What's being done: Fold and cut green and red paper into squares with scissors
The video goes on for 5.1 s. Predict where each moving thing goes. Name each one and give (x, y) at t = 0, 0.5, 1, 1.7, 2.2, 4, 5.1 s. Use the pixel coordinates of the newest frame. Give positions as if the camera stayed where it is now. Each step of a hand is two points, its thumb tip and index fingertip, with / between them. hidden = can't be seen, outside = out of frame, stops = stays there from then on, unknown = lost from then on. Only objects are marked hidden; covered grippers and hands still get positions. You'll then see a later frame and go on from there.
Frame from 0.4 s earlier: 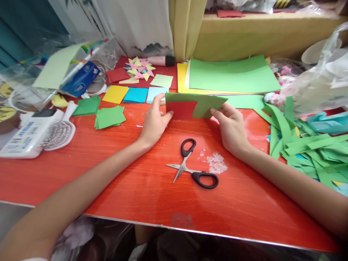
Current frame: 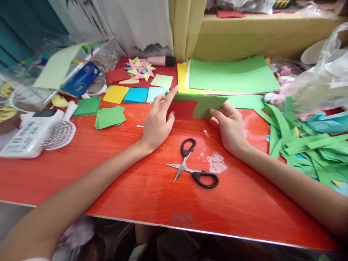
stack of green paper rectangles: (201, 105) (201, 106) (199, 104) (195, 108) (196, 107) (202, 106) (204, 93)
red paper square: (182, 110) (182, 112) (180, 116) (176, 111) (179, 108) hidden (182, 102)
left hand: (172, 115)/(180, 91) (170, 110)/(180, 94) (171, 109)/(171, 104) (164, 105)/(161, 102) (166, 109)/(176, 104) unknown
right hand: (213, 109)/(207, 103) (213, 109)/(207, 103) (212, 111)/(207, 103) (208, 114)/(202, 107) (210, 114)/(204, 106) (210, 112)/(207, 105) (216, 103)/(216, 108)

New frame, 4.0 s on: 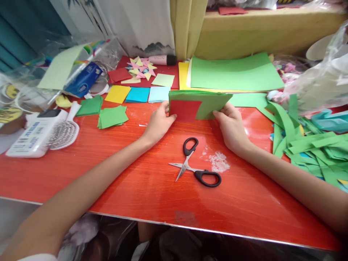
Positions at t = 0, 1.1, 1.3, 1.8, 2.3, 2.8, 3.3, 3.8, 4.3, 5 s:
stack of green paper rectangles: (204, 104) (206, 92) (205, 90) (211, 94) (210, 98) stops
red paper square: hidden (185, 101) (185, 99) (191, 104) (190, 105) (190, 105) stops
right hand: (213, 110)/(209, 104) (219, 102)/(219, 107) (227, 95)/(220, 106) (202, 114)/(203, 119) (201, 117)/(199, 118) (201, 118)/(200, 117) (201, 119)/(200, 120) (206, 107)/(197, 115) (212, 102)/(199, 117) (201, 113)/(200, 120)

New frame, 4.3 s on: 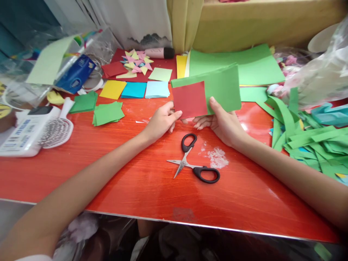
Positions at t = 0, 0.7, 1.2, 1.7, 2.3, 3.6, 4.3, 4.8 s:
stack of green paper rectangles: (210, 92) (210, 93) (210, 92) (202, 84) (198, 98) (176, 88) (206, 102) (208, 101)
red paper square: (190, 100) (190, 102) (189, 103) (180, 95) (178, 103) (175, 105) (185, 106) (187, 104)
left hand: (184, 112)/(185, 111) (184, 112)/(186, 111) (184, 111)/(183, 111) (174, 104)/(175, 101) (172, 107)/(171, 110) (171, 108)/(173, 109) (180, 111)/(179, 112) (182, 110)/(178, 111)
right hand: (211, 96)/(197, 112) (200, 108)/(198, 115) (198, 110)/(199, 119) (212, 101)/(210, 95) (214, 103)/(210, 98) (173, 109)/(171, 59) (218, 111)/(211, 108) (222, 112)/(216, 110)

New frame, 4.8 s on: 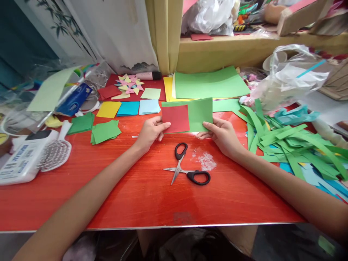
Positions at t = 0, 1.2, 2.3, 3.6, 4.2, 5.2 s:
stack of green paper rectangles: (192, 116) (197, 112) (201, 117) (199, 118) (198, 117) (188, 110)
red paper square: (176, 119) (180, 119) (183, 122) (181, 124) (181, 124) (174, 120)
left hand: (172, 124)/(169, 125) (175, 125)/(175, 123) (180, 129)/(179, 126) (186, 136)/(182, 144) (186, 137)/(184, 144) (181, 130)/(180, 139)
right hand: (204, 124)/(199, 122) (201, 127)/(198, 129) (195, 129)/(193, 135) (193, 133)/(190, 138) (193, 132)/(190, 138) (189, 143)/(183, 138)

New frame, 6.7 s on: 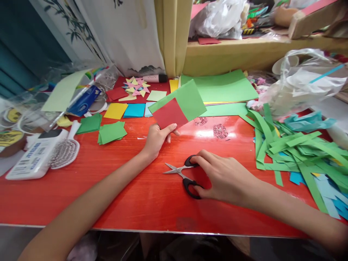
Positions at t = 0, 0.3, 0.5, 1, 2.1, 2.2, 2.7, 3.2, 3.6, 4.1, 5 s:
stack of green paper rectangles: (182, 102) (181, 101) (180, 100) (176, 99) (198, 105) (198, 104) (199, 106) stops
red paper square: (170, 115) (170, 115) (169, 114) (165, 113) (179, 120) stops
black-handled scissors: (184, 173) (188, 168) (188, 168) (195, 154) (212, 147) stops
left hand: (177, 123)/(177, 132) (177, 124)/(177, 133) (176, 123)/(176, 131) (173, 122)/(174, 130) (188, 132)/(187, 147) (188, 132)/(186, 148) (189, 133)/(187, 149) (188, 133)/(186, 147) (189, 134)/(187, 148) (189, 135)/(186, 149) (189, 134)/(181, 151)
right hand: (195, 179)/(194, 165) (199, 175)/(202, 172) (199, 177)/(199, 168) (197, 174)/(183, 158) (203, 155)/(192, 149) (204, 155)/(192, 150) (204, 154)/(192, 150) (204, 153)/(192, 150) (202, 153)/(193, 152) (201, 153)/(202, 159) (198, 153)/(210, 164)

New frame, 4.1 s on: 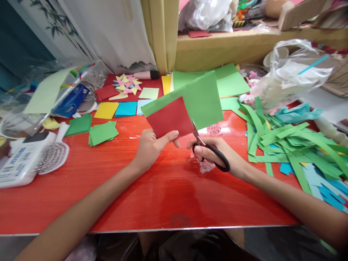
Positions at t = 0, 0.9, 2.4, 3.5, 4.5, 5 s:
stack of green paper rectangles: (189, 103) (189, 103) (191, 107) (193, 113) (179, 108) (195, 121)
red paper square: (170, 118) (171, 118) (173, 121) (175, 124) (165, 118) (176, 127)
black-handled scissors: (201, 144) (202, 145) (202, 146) (203, 145) (199, 143) (224, 118)
left hand: (180, 132)/(177, 147) (180, 131)/(172, 149) (182, 134)/(171, 151) (183, 135)/(172, 154) (174, 128)/(165, 142) (181, 137)/(170, 152)
right hand: (191, 150)/(194, 156) (189, 150)/(202, 161) (189, 149)/(199, 160) (190, 149)/(201, 158) (189, 146)/(192, 157) (208, 122)/(209, 120)

